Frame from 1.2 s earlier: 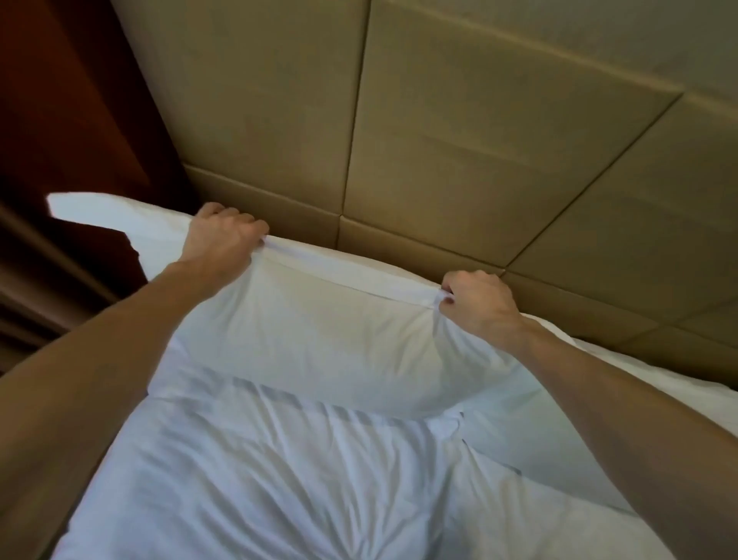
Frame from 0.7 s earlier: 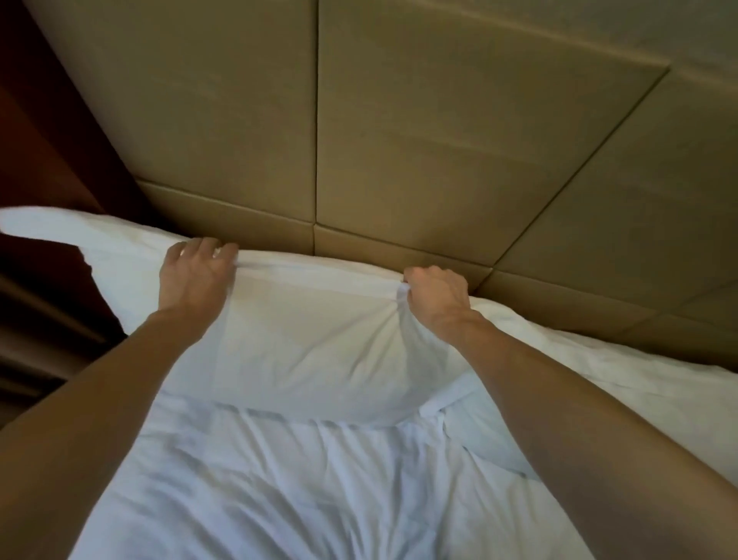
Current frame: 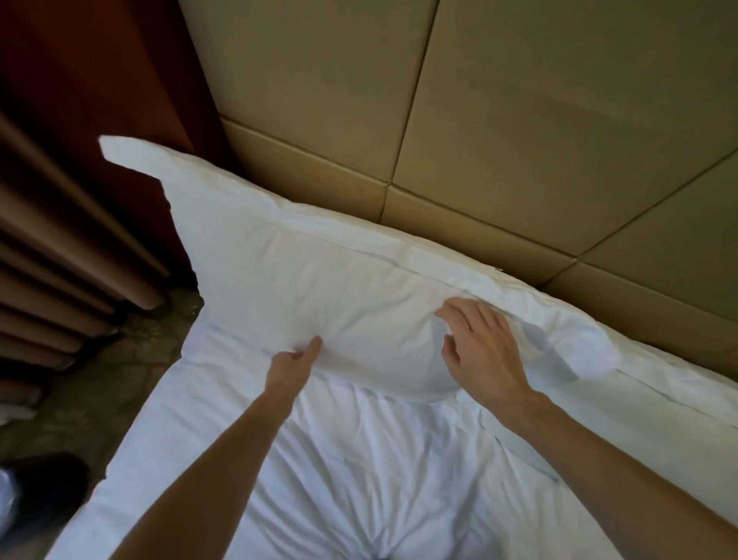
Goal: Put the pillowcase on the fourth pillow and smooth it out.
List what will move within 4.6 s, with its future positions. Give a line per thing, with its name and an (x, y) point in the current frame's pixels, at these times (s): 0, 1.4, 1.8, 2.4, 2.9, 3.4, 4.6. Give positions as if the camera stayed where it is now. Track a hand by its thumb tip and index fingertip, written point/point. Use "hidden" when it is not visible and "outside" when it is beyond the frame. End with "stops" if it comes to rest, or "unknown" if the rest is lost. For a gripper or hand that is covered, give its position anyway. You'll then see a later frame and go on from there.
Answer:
white pillow in flanged pillowcase: (340, 294) (344, 296) (355, 294) (368, 295) (371, 297) (357, 304) (341, 293)
left hand: (317, 339)/(312, 368) (330, 362)/(332, 364) (326, 323)/(307, 352) (348, 302)/(344, 320) (407, 299)/(399, 323) (329, 333)/(356, 355) (253, 278)/(260, 299)
right hand: (452, 339)/(444, 313) (424, 334)/(419, 291) (447, 253)/(454, 251) (481, 253)/(477, 255) (466, 285)/(464, 251) (417, 281)/(418, 253) (309, 203)/(316, 197)

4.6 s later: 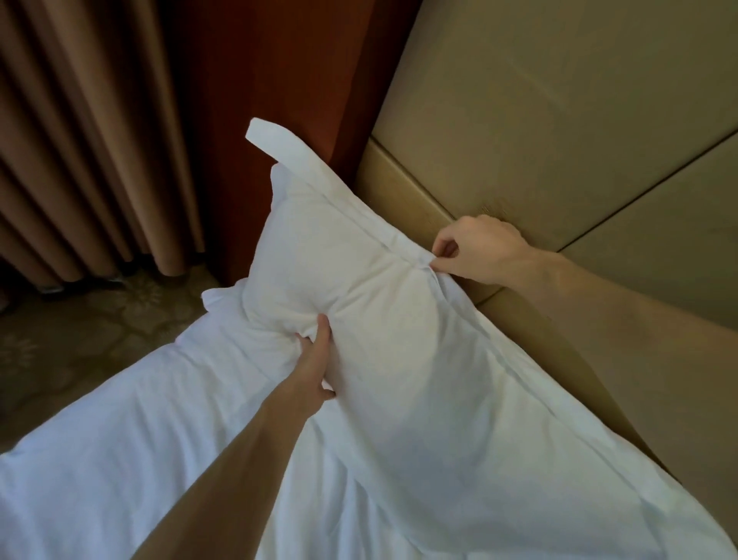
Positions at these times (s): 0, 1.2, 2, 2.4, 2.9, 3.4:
white pillow in flanged pillowcase: (409, 369) (483, 418) (541, 451) (525, 446) (637, 522) (638, 520)
left hand: (325, 307)/(306, 328) (588, 465)/(586, 393) outside/(645, 523) (628, 544)/(630, 501) (694, 559)/(676, 525) outside/(684, 555)
right hand: (428, 261)/(435, 258) (653, 507)/(653, 480) outside outside outside outside

